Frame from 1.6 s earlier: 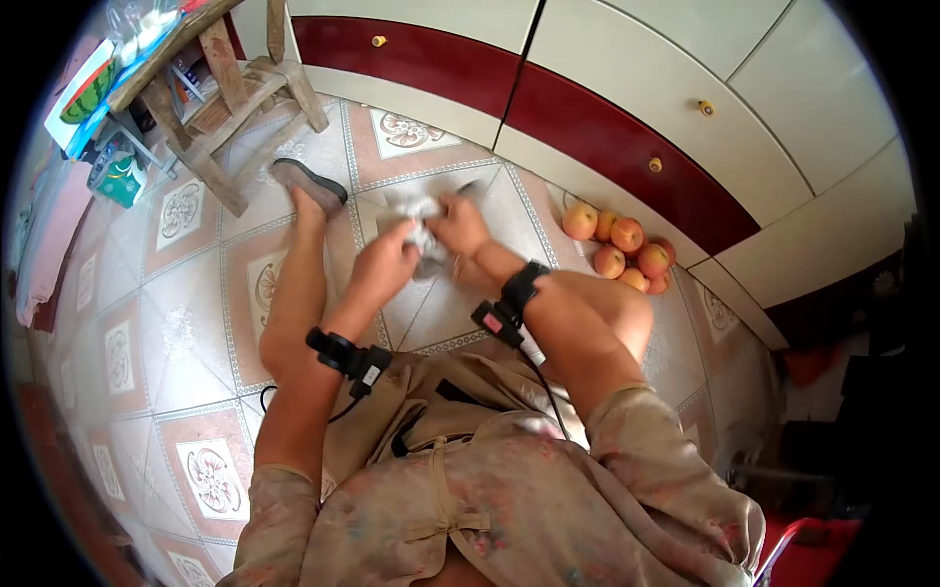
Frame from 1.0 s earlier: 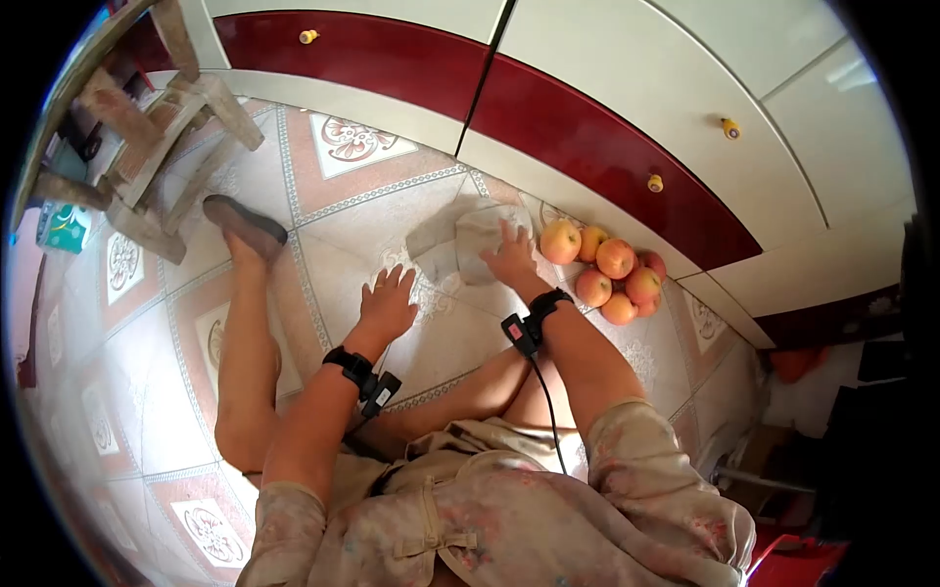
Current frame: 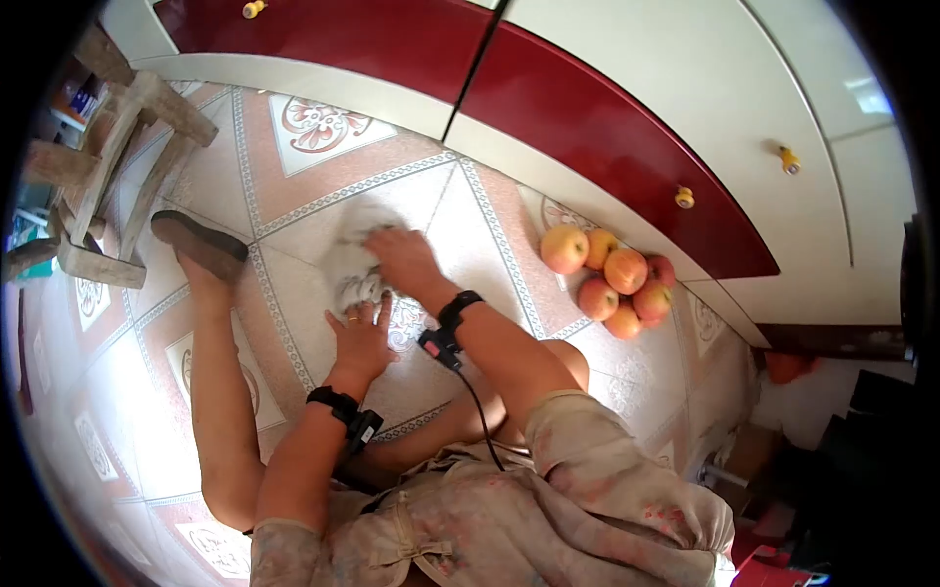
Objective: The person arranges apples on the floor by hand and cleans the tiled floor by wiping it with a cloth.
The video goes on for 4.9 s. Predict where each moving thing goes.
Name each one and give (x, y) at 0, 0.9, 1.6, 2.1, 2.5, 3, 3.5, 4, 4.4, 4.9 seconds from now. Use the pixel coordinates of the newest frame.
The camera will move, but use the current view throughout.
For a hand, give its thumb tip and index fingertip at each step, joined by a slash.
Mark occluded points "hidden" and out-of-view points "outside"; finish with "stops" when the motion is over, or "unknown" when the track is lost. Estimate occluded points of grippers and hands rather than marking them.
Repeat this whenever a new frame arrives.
grey cleaning cloth: (360, 267) (384, 107) (527, 183) (368, 139) (253, 183) (449, 201) (346, 144) (404, 207) (424, 250) (351, 386)
left hand: (397, 360)/(385, 300) (396, 357)/(386, 296) (394, 355)/(384, 295) (396, 354)/(384, 293) (394, 350)/(383, 301) (398, 358)/(387, 295) (398, 355)/(386, 295) (396, 357)/(388, 294) (367, 339)/(373, 299) (307, 394)/(296, 381)
right hand: (384, 268)/(368, 245) (395, 98)/(410, 108) (530, 211)/(543, 184) (356, 177)/(354, 140) (268, 215)/(247, 197) (452, 240)/(445, 207) (328, 179)/(329, 150) (401, 249)/(391, 217) (411, 295)/(404, 261) (380, 351)/(373, 323)

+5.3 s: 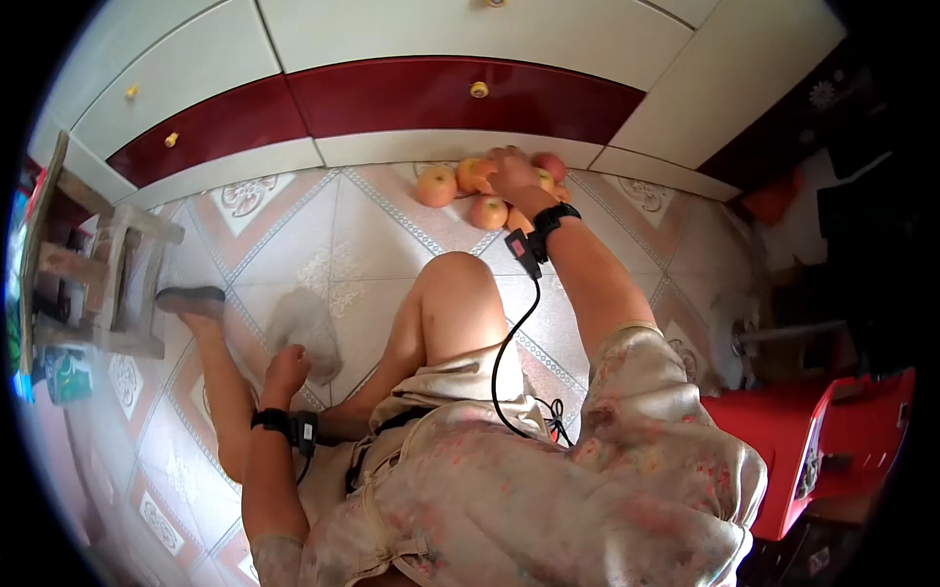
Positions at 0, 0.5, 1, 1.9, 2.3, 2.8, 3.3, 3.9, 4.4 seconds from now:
grey cleaning cloth: (303, 332) (312, 333) (316, 325) (313, 308) stops
yellow-red apple: (542, 182) (538, 186) (594, 175) (579, 188) stops
red-orange apple: (553, 201) (553, 201) (553, 201) (553, 201) (552, 193) (600, 221) stops
orange apple: (519, 220) (519, 220) (519, 220) (519, 220) (519, 220) (519, 220) (519, 220) (565, 211) (571, 207)
red-streaked apple: (489, 176) (489, 176) (489, 176) (489, 176) (489, 176) (489, 176) (489, 176) (489, 176) (510, 165)
left hand: (307, 361)/(301, 350) (317, 331)/(312, 321) (325, 331)/(325, 322) (363, 269)/(373, 264) (385, 288)/(381, 253) (386, 308)/(383, 262) stops
right hand: (486, 166)/(483, 153) (518, 184)/(530, 165) (584, 172)/(605, 159) (577, 179)/(589, 167) (539, 192)/(563, 182) (590, 220)/(613, 206) (532, 232)/(541, 197) (555, 219)/(566, 192) (503, 174)/(511, 147)

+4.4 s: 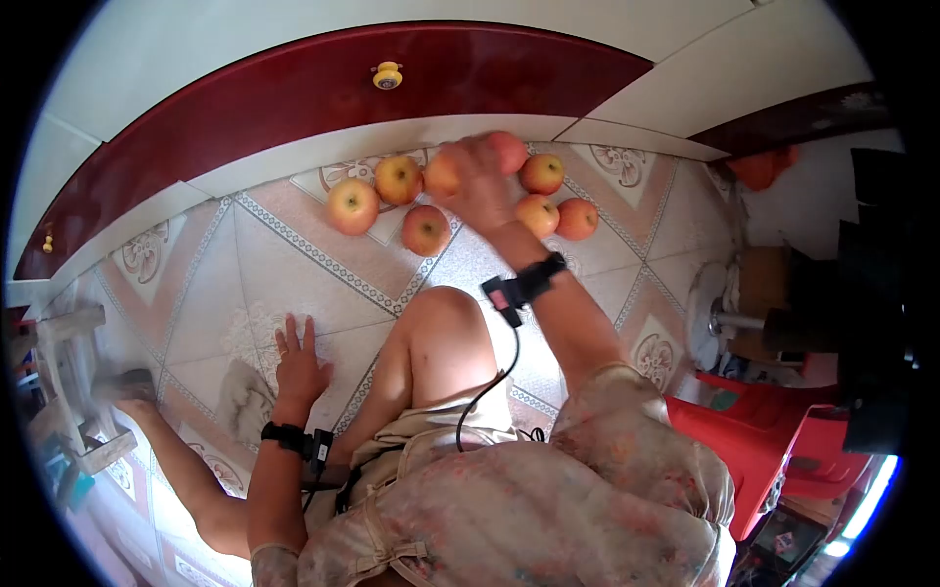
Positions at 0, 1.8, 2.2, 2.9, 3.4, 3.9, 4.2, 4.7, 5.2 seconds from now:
grey cleaning cloth: (247, 399) (247, 399) (247, 399) (247, 399) (247, 399) (247, 399) (247, 399) (251, 409) (278, 426)
red-streaked apple: (449, 172) (579, 175) stops
red-orange apple: (425, 230) (480, 220) stops
yellow-orange apple: (351, 207) (351, 207) (351, 207) (424, 201) (615, 220) (607, 213) stops
left hand: (325, 367)/(308, 317) (325, 367)/(307, 318) (323, 366)/(306, 318) (322, 374)/(308, 327) (260, 371)/(246, 341) (247, 402)/(218, 383) (244, 420)/(207, 399) (218, 489)/(180, 473) (219, 486)/(183, 467)
right hand: (440, 190)/(449, 146) (466, 215)/(457, 181) (442, 179)/(432, 146) (433, 228)/(422, 175) (601, 215)/(635, 207) (607, 212)/(620, 205) (525, 239)/(521, 224) (292, 517)/(282, 511) (334, 531)/(323, 527)

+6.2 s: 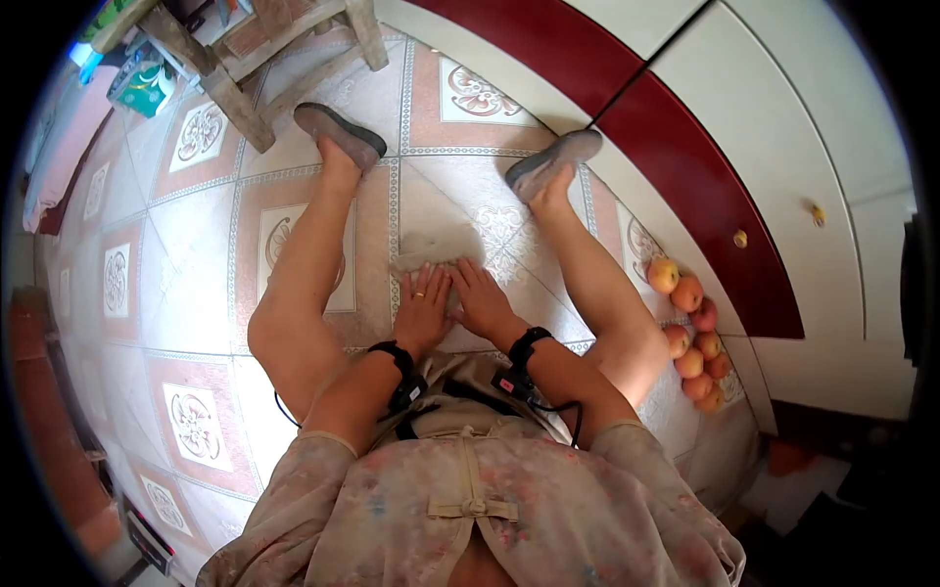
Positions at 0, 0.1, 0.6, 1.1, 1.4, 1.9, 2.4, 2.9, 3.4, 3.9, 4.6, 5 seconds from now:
grey cleaning cloth: (435, 264) (441, 260) (433, 196) (412, 291) (416, 294) (410, 288) (428, 284) (391, 199) (307, 247) (427, 258) (414, 186) (415, 271)
left hand: (452, 312)/(447, 272) (455, 310)/(448, 266) (451, 238)/(438, 197) (434, 365)/(423, 320) (321, 432)/(312, 377) (573, 417)/(553, 163) (411, 331)/(408, 296) (362, 215)/(349, 183) (301, 280)/(274, 253) (418, 294)/(403, 254) (393, 212)/(383, 179) (394, 318)/(380, 280)
right hand: (455, 308)/(454, 269) (455, 302)/(456, 262) (447, 222)/(441, 189) (437, 328)/(435, 304) (446, 336)/(445, 314) (448, 340)/(451, 318) (420, 338)/(423, 297) (371, 219)/(364, 182) (305, 273)/(284, 242) (422, 295)/(414, 251) (402, 210)/(395, 175) (411, 312)/(394, 273)

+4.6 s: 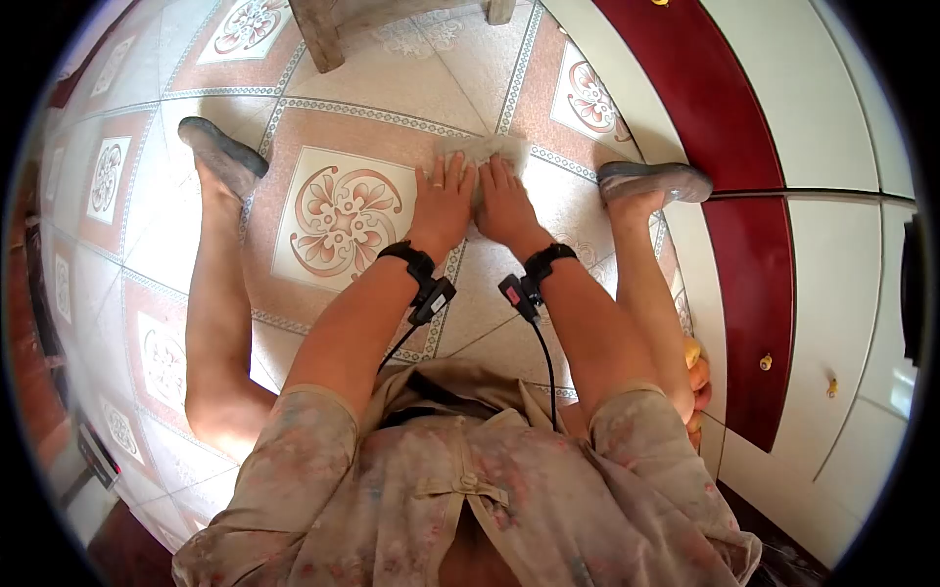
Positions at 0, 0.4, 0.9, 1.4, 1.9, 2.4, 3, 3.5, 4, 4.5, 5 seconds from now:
grey cleaning cloth: (479, 161) (449, 277) (372, 212) (364, 135) (429, 257) (448, 196) (434, 94) (464, 245) (421, 234) (346, 97) (379, 205)
left hand: (468, 205)/(471, 164) (436, 329)/(435, 287) (378, 257)/(361, 218) (363, 174)/(349, 136) (428, 299)/(421, 260) (450, 240)/(443, 195) (429, 149)/(424, 106) (449, 301)/(452, 256) (427, 290)/(412, 246) (354, 143)/(339, 103) (381, 268)/(368, 219)
right hand: (479, 207)/(485, 164) (455, 327)/(452, 282) (395, 257)/(382, 213) (373, 173)/(366, 133) (445, 298)/(438, 256) (461, 239)/(459, 192) (446, 123)/(442, 89) (481, 281)/(475, 239) (446, 261)/(434, 223) (361, 123)/(353, 87) (399, 231)/(386, 197)

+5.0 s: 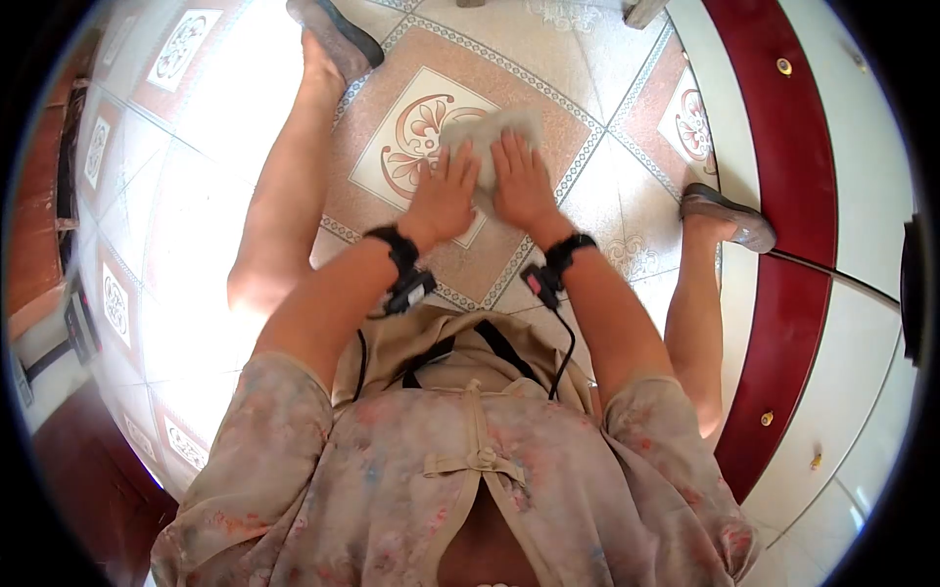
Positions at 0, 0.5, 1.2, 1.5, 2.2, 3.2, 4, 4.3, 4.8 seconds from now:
grey cleaning cloth: (489, 147) (479, 217) (497, 135) (511, 251) (517, 323) (489, 219) (392, 158) (440, 203) (401, 133)
left hand: (470, 208)/(474, 157) (466, 285)/(464, 237) (486, 201)/(487, 146) (475, 304)/(491, 266) (494, 296)/(492, 284) (514, 262)/(523, 213) (435, 197)/(412, 153) (473, 252)/(460, 205) (417, 142)/(390, 105)
right hand: (499, 179)/(498, 142) (492, 257)/(488, 220) (511, 175)/(511, 136) (519, 303)/(517, 259) (581, 271)/(540, 272) (527, 253)/(534, 205) (425, 177)/(411, 141) (480, 240)/(473, 199) (503, 121)/(501, 100)

